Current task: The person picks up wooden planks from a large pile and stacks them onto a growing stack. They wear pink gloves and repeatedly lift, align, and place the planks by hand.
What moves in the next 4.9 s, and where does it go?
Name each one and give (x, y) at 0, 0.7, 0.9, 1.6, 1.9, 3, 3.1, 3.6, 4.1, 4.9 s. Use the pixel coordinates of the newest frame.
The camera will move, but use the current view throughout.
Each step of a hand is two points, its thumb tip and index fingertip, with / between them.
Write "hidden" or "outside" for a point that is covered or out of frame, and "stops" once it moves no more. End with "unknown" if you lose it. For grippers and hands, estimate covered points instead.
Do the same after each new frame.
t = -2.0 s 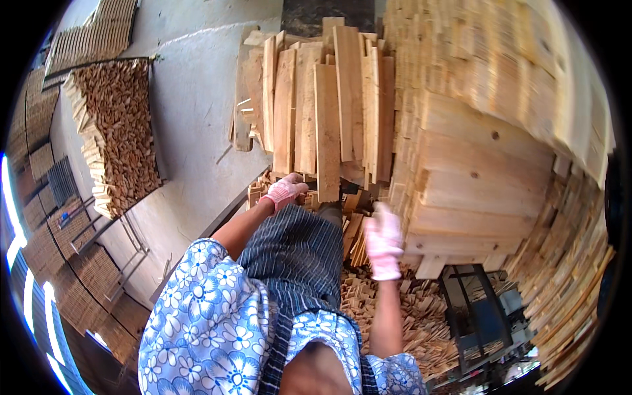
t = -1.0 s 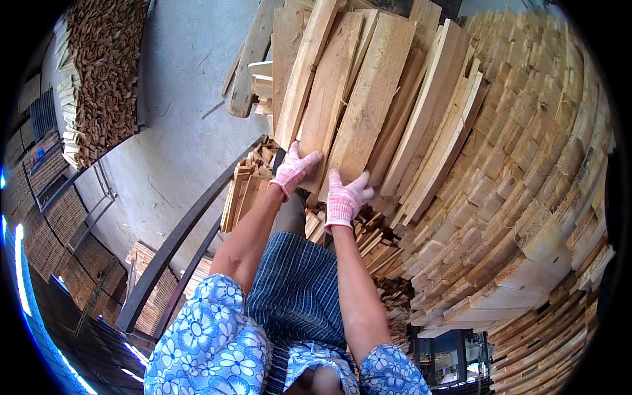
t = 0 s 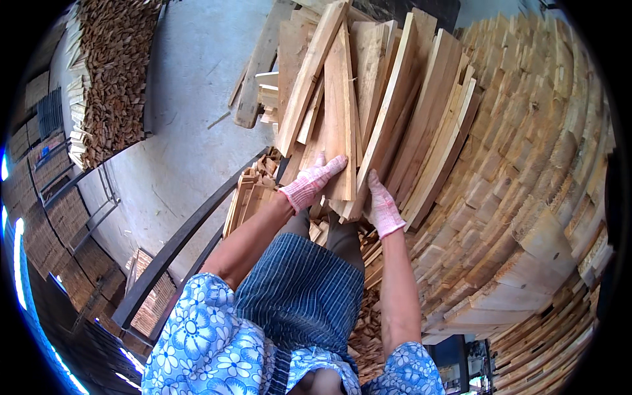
wide wooden plank: (387, 117) (401, 168) (393, 194) (544, 335) (493, 377) (490, 323) (486, 327) (454, 332) (466, 323) (475, 336)
long pale wooden plank: (340, 114) (345, 163) (364, 187) (531, 279) (527, 375) (490, 309) (488, 315) (521, 268) (518, 271) (507, 282)
left hand: (347, 159)/(325, 157) (339, 177)/(345, 186) (359, 205)/(354, 204) (361, 338)/(341, 235) (431, 385)/(498, 360) (486, 315)/(494, 273) (478, 320)/(493, 278) (499, 282)/(528, 255) (493, 282)/(520, 254) (339, 159)/(331, 136)
right hand: (372, 173)/(359, 173) (393, 216)/(362, 205) (399, 225)/(374, 213) outside/(465, 329) (435, 382)/(450, 355) (496, 308)/(489, 296) (489, 313)/(483, 298) (451, 320)/(446, 330) (467, 309)/(463, 322) (508, 263)/(516, 285)

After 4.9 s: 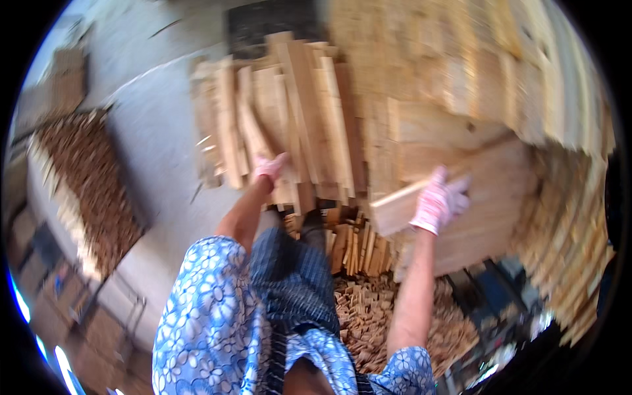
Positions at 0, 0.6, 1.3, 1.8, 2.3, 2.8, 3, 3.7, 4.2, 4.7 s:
long pale wooden plank: (449, 181) (464, 235) (470, 314) (466, 238) (468, 207) (472, 207) (472, 203) (463, 204) (509, 192) (512, 193)
narrow wooden plank: (259, 138) (292, 208) (472, 251) (453, 223) hidden hidden hidden hidden hidden hidden
small bunch of wooden planks: hidden hidden hidden (336, 127) (336, 127) (337, 112) (337, 111) (336, 137) (345, 166) (391, 222)
left hand: (278, 171)/(266, 159) (283, 254)/(285, 241) (377, 320)/(393, 263) (381, 281)/(375, 248) (310, 170)/(310, 174) (347, 155)/(330, 150) (346, 156)/(336, 150) (320, 162)/(318, 157) (305, 257)/(306, 218) (355, 267)/(357, 259)
right hand: (439, 165)/(469, 179) (420, 213)/(451, 198) (464, 271)/(463, 239) (434, 249)/(464, 230) (452, 209)/(480, 216) (455, 214)/(483, 220) (454, 215)/(482, 221) (441, 214)/(473, 215) (486, 200)/(508, 189) (487, 183)/(508, 178)

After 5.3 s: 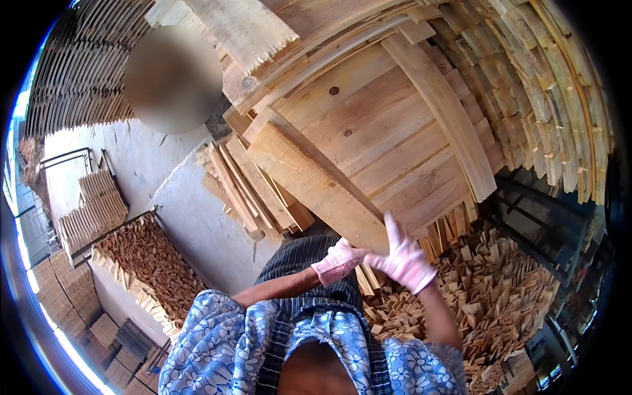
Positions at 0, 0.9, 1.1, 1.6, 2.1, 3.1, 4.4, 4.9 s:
long pale wooden plank: (446, 114) (446, 114) (446, 103) (444, 99) (467, 140) stops
small bunch of wooden planks: (321, 188) (297, 218) (285, 211) (307, 190) (326, 187) (359, 140) (373, 160) (373, 160)
left hand: (369, 255)/(372, 246) (293, 210)/(299, 207) (280, 198)/(286, 196) (306, 182)/(310, 181) (336, 194)/(335, 179) (287, 233)/(291, 231) (287, 191)/(278, 192) (271, 196)/(282, 197)
right hand: (370, 250)/(392, 208) (426, 191)/(448, 164) (458, 167)/(485, 146) (464, 172)/(492, 155) (442, 194)/(466, 188) (369, 199)/(370, 172) (303, 179)/(319, 167) (306, 170)/(312, 176)

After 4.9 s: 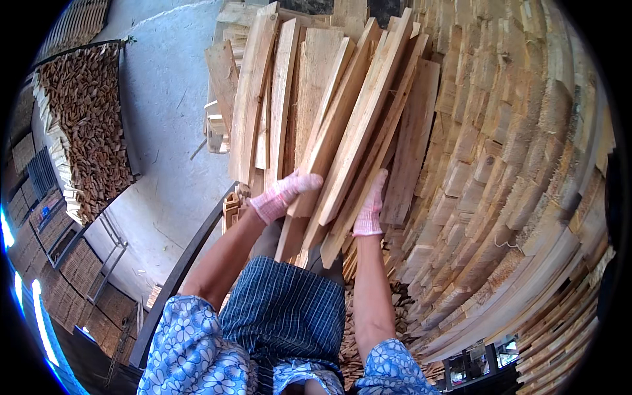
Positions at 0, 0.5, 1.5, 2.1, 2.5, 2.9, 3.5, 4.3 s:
bundle of narrow wooden planks: (351, 143) (331, 226) (362, 260) outside (517, 331) (522, 276) (518, 281) (511, 302)
left hand: (322, 179)/(319, 172) (304, 248)/(307, 227) outside/(232, 303) outside (516, 372)/(553, 321) (520, 287)/(541, 237) (533, 290)/(557, 240) (467, 394)/(525, 350)
right hand: (384, 172)/(369, 169) (365, 232)/(357, 224) (357, 362)/(322, 323) outside/(413, 388) (509, 356)/(504, 331) (485, 320)/(491, 342) (525, 309)/(515, 307) (548, 250)/(532, 243)

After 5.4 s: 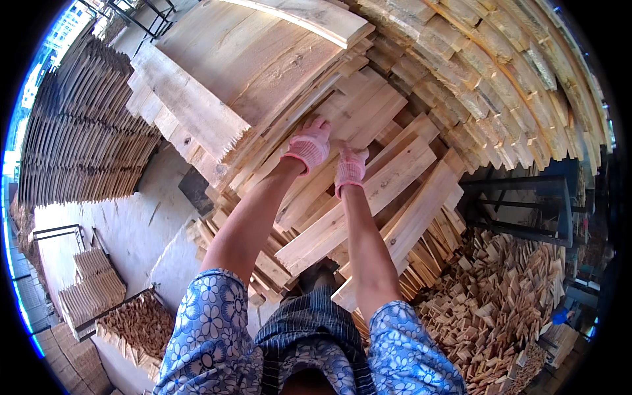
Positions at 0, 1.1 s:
left hand: (323, 141)/(325, 125) (313, 151)/(317, 133)
right hand: (344, 143)/(361, 146) (337, 120)/(348, 129)

